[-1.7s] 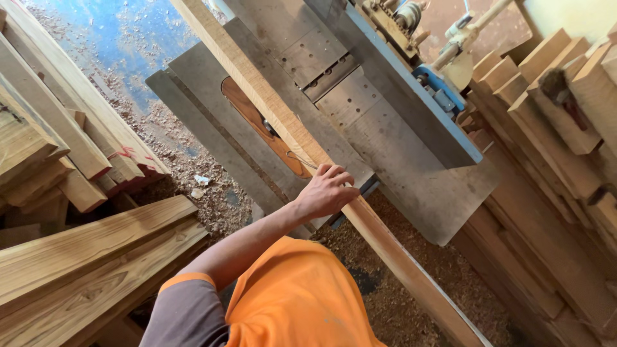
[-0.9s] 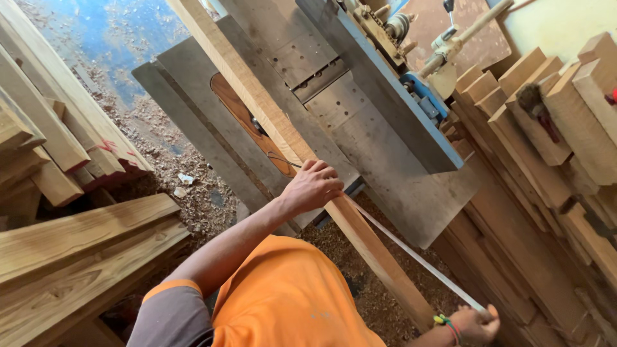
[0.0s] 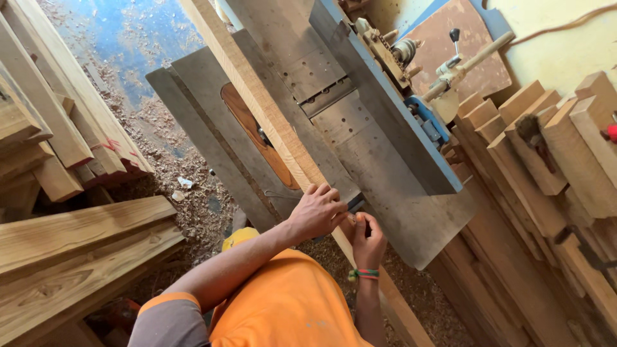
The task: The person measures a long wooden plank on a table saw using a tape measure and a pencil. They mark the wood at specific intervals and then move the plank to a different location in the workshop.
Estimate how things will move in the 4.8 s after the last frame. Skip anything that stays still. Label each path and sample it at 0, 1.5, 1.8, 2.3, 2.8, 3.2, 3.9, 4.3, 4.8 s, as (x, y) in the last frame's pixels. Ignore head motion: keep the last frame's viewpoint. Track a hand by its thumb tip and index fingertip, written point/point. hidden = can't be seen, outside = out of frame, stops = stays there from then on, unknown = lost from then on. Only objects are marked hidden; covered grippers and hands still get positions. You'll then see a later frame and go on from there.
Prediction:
right hand: (359, 214)/(359, 216) (353, 220)/(352, 213) (347, 222)/(349, 214) stops

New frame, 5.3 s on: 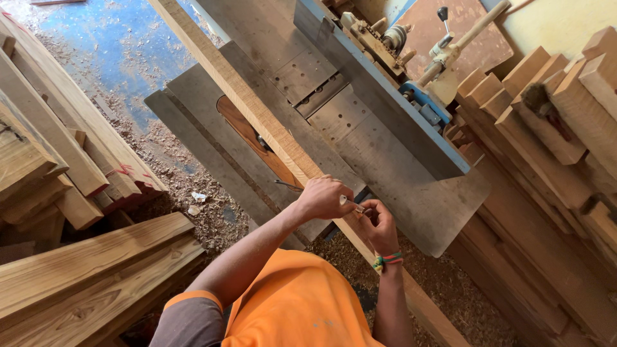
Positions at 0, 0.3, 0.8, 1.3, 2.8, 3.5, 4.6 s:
right hand: (358, 211)/(359, 210) (358, 213)/(359, 207) (357, 211)/(360, 204) (355, 213)/(357, 209) (364, 207)/(372, 205) (363, 209)/(368, 201) (363, 210)/(375, 201)

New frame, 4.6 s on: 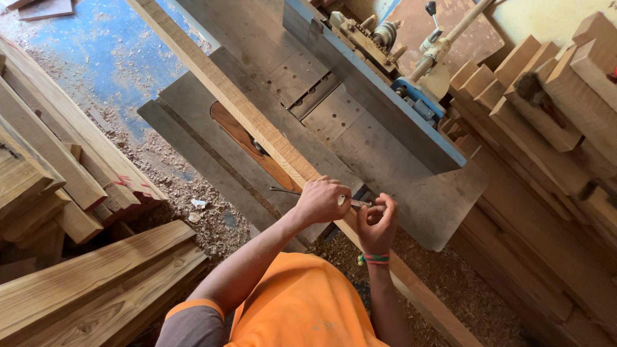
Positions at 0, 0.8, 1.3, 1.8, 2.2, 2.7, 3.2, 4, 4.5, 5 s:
small tape measure: (342, 200) (341, 198) (340, 199) (341, 200) (341, 199) (341, 199) (342, 199) (343, 198) (343, 198) (311, 199)
left hand: (346, 201)/(346, 199) (345, 201)/(345, 199) (345, 201)/(345, 199) (346, 201)/(345, 200) (344, 201)/(344, 199) (344, 200)/(345, 199) (345, 200)/(345, 199) (346, 201)/(347, 198) (347, 200)/(349, 197) (324, 195)/(320, 191)
right hand: (363, 207)/(375, 197) (363, 203)/(371, 202) (363, 203)/(369, 204) (364, 205)/(369, 207) (364, 204)/(369, 208) (364, 204)/(369, 202) (364, 204)/(371, 201) (367, 203)/(371, 203) (367, 203)/(372, 204) (342, 198)/(347, 196)

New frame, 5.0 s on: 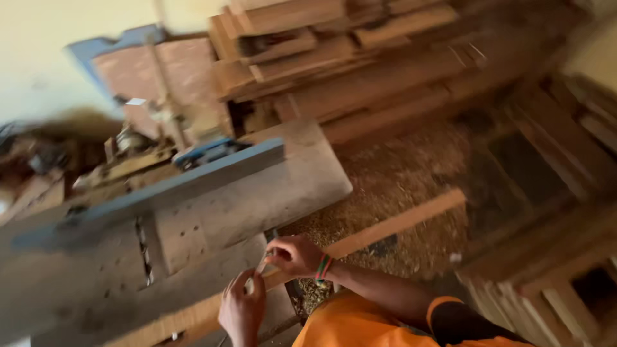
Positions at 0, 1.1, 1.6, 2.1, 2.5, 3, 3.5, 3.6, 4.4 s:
small tape measure: (250, 285) (226, 285) (244, 295) (246, 267) (240, 279) (241, 279) (252, 283) (261, 276) (268, 270)
left hand: (254, 269)/(250, 268) (238, 272)/(236, 270) (255, 281)/(252, 280) (257, 254)/(252, 256) (251, 265)/(247, 275) (253, 263)/(249, 268) (261, 264)/(261, 262) (268, 262)/(264, 262) (276, 258)/(272, 259)
right hand: (265, 257)/(268, 249) (296, 235)/(300, 237) (298, 249)/(302, 248) (311, 238)/(312, 238) (310, 255)/(313, 252) (315, 253)/(317, 252) (325, 244)/(326, 241) (328, 242)/(329, 241) (332, 240)/(334, 241)

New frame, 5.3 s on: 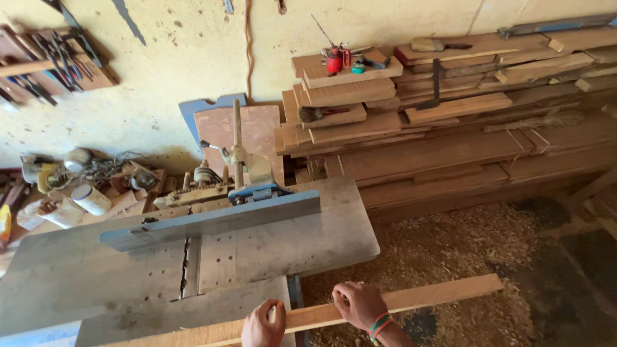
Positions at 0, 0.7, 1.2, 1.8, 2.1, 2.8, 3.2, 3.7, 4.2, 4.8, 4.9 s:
small tape measure: (272, 313) (279, 308) (280, 304) stops
left hand: (281, 302)/(279, 305) (287, 297)/(282, 301) stops
right hand: (335, 293)/(337, 294) (330, 292)/(331, 285) (293, 307)/(298, 304) (291, 304)/(300, 304) (292, 304)/(300, 300) (295, 305)/(301, 299) (295, 304)/(299, 297) (296, 304)/(301, 297) (294, 306)/(300, 300) stops

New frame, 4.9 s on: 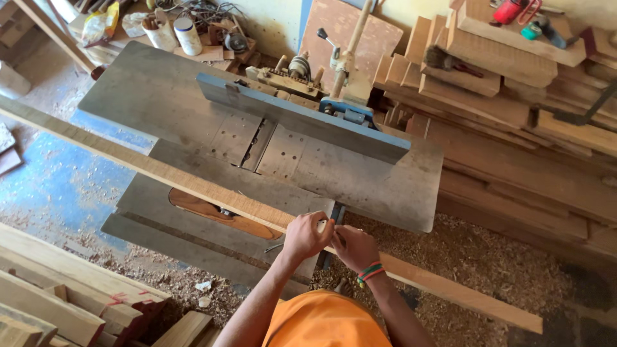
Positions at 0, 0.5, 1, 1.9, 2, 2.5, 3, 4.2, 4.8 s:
right hand: (329, 234)/(333, 233) (330, 234)/(332, 231) (330, 235)/(332, 232) (330, 235)/(331, 232) (329, 235)/(330, 232) (334, 232)/(339, 230) (334, 232)/(338, 228) (336, 225)/(342, 225) (327, 231)/(332, 217)

